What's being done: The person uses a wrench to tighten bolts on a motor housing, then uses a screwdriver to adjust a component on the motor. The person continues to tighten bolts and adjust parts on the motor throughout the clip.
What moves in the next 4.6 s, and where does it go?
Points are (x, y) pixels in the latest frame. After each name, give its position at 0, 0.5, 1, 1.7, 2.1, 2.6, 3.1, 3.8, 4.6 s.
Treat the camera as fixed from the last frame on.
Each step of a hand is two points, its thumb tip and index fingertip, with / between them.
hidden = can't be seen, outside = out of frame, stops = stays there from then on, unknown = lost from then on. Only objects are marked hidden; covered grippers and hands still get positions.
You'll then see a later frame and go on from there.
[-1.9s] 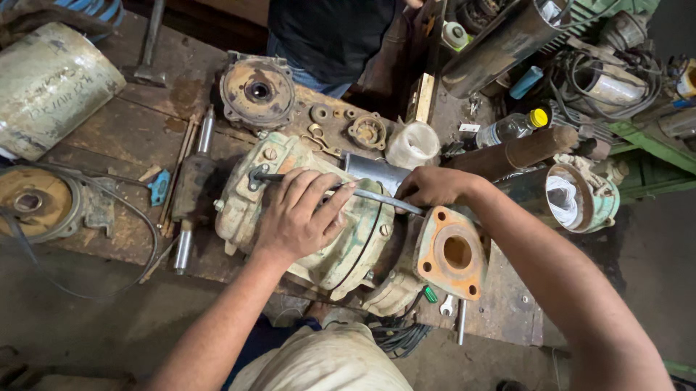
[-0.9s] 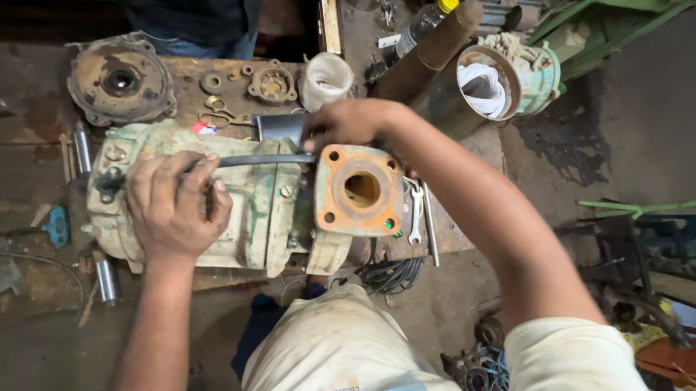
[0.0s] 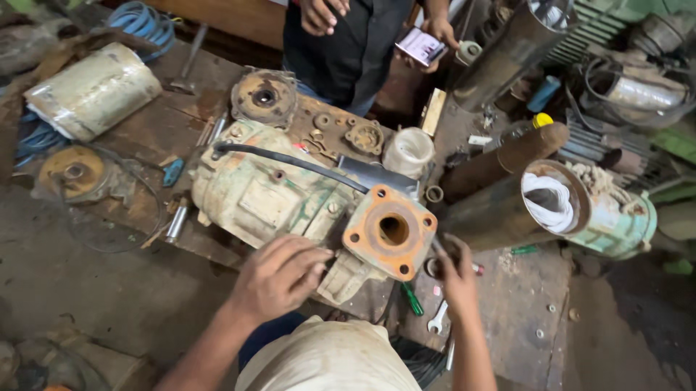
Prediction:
long steel offset ring wrench: (443, 253) (548, 268) (546, 314) (542, 387) (452, 149) (422, 159) (396, 174) (400, 179) (423, 148)
black motor power cable: (296, 163) (287, 158) (288, 146) (252, 183) (242, 194) (213, 167) stops
left hand: (319, 265)/(322, 252) (356, 187)/(351, 178) (375, 157)/(360, 154) (283, 312)/(259, 297) (258, 286)/(254, 275) (359, 211)/(360, 184) (350, 198)/(367, 189) (360, 188)/(363, 183) (359, 195)/(365, 193)
right hand: (441, 254)/(442, 240) (574, 313)/(575, 296) (412, 294)/(417, 303) outside (484, 114)/(489, 104) (453, 110)/(443, 124) (412, 168)/(415, 177) (391, 161)/(385, 165) (397, 158)/(409, 156)

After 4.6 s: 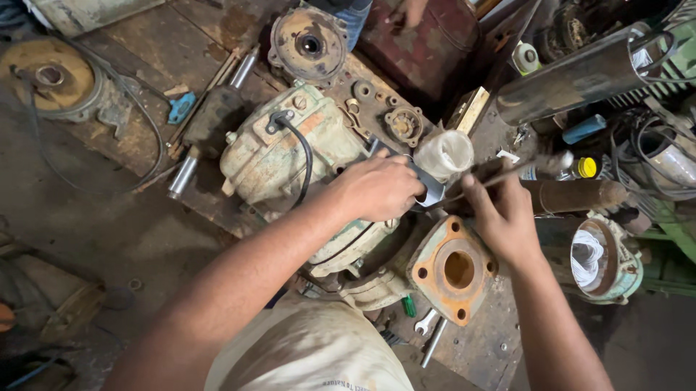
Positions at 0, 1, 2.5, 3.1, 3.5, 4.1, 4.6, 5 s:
long steel offset ring wrench: (496, 178) (468, 160) (467, 166) (482, 208) (495, 190) (485, 179) (452, 169) (494, 178)
left hand: (404, 200)/(406, 197) (408, 200)/(411, 194) (411, 160)/(426, 154) (354, 124)/(344, 89) (358, 125)/(336, 91) (356, 126)/(333, 97) (357, 125)/(339, 86) (357, 127)/(333, 100)
right hand: (465, 180)/(475, 180) (470, 146)/(463, 149) (474, 144)/(472, 145) (482, 202)/(478, 197) (508, 176)/(500, 174) (504, 158)/(496, 164) (460, 139)/(450, 144) (506, 156)/(507, 153)

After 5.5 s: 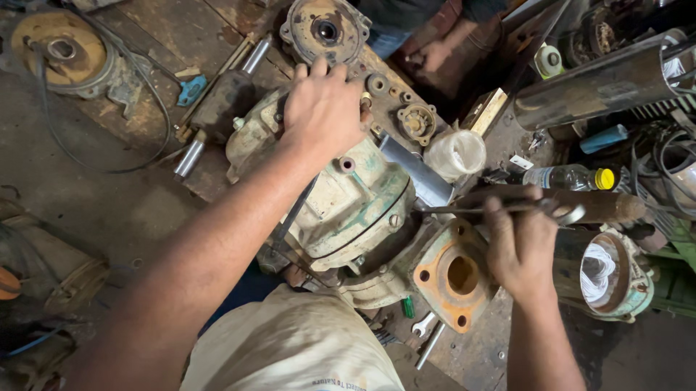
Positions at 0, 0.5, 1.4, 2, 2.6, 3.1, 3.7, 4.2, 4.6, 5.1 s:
long steel offset ring wrench: (495, 210) (443, 183) (487, 208) (445, 181) (491, 173) (494, 210) (433, 182) (482, 170) (510, 187) (501, 209)
right hand: (502, 202)/(496, 199) (447, 162)/(436, 163) (490, 194)/(491, 193) (454, 157)/(441, 158) (512, 145)/(512, 142) (506, 190)/(507, 186) (443, 150)/(433, 165) (503, 138)/(492, 139) (536, 158)/(534, 157) (531, 187)/(529, 184)

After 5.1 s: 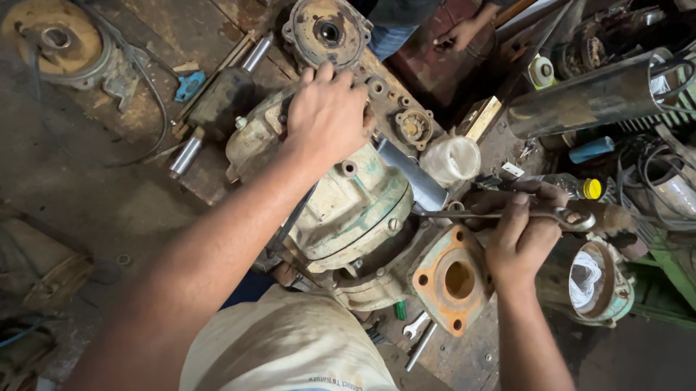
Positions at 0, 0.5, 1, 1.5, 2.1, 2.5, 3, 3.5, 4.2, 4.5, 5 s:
long steel offset ring wrench: (496, 216) (441, 186) (475, 182) (491, 214) (493, 214) (494, 222) (476, 178) (436, 188) (568, 372) (423, 375) (321, 282)
left hand: (371, 123)/(348, 98) (373, 117)/(354, 99) (371, 124)/(348, 101) (371, 124)/(348, 101) (370, 120)/(351, 100) (371, 120)/(349, 97) (369, 121)/(350, 99) (373, 114)/(354, 100) (371, 109)/(355, 92) (370, 139)/(360, 120) (371, 136)/(357, 116)
right hand: (526, 195)/(523, 193) (441, 167)/(439, 173) (500, 156)/(491, 155) (504, 200)/(505, 193) (512, 202)/(505, 197) (513, 214)/(500, 200) (515, 143)/(486, 159) (433, 156)/(435, 164) outside (404, 358)/(451, 363) (312, 282)/(326, 275)

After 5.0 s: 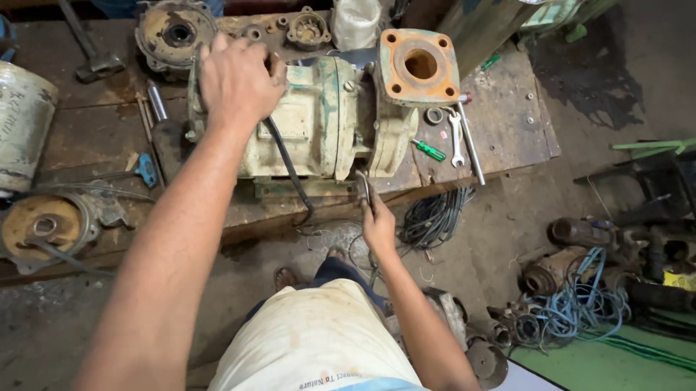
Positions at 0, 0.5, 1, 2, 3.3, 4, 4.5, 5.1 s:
long steel offset ring wrench: (369, 198) (364, 195) (356, 193) (359, 202) (358, 212) (355, 220) (358, 215) (359, 206)
right hand: (363, 203)/(367, 190) (359, 201)/(363, 187) (351, 201)/(356, 181) (360, 181)/(352, 188) (361, 186)/(354, 191) (357, 185)/(349, 190) (363, 190)/(356, 189) (358, 187)/(352, 192)

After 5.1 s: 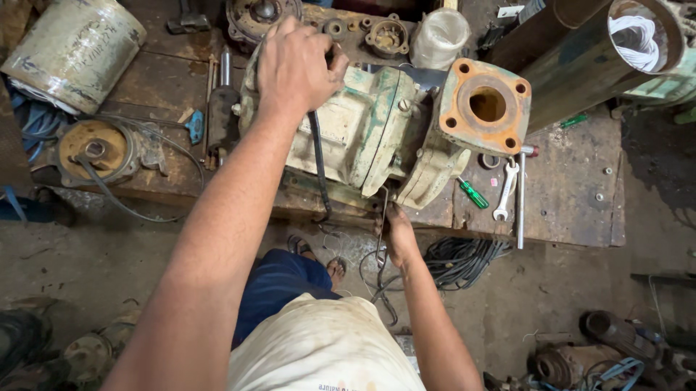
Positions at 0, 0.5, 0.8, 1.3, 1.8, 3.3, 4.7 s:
long steel offset ring wrench: (382, 225) (392, 197) (399, 207) (397, 193) (367, 240) (377, 234) (383, 229)
right hand: (387, 205)/(380, 209) (392, 206)/(379, 199) (413, 212)/(385, 205) (404, 192)/(408, 182) (374, 230)/(362, 231) (385, 222)/(372, 242) (391, 220)/(373, 230)

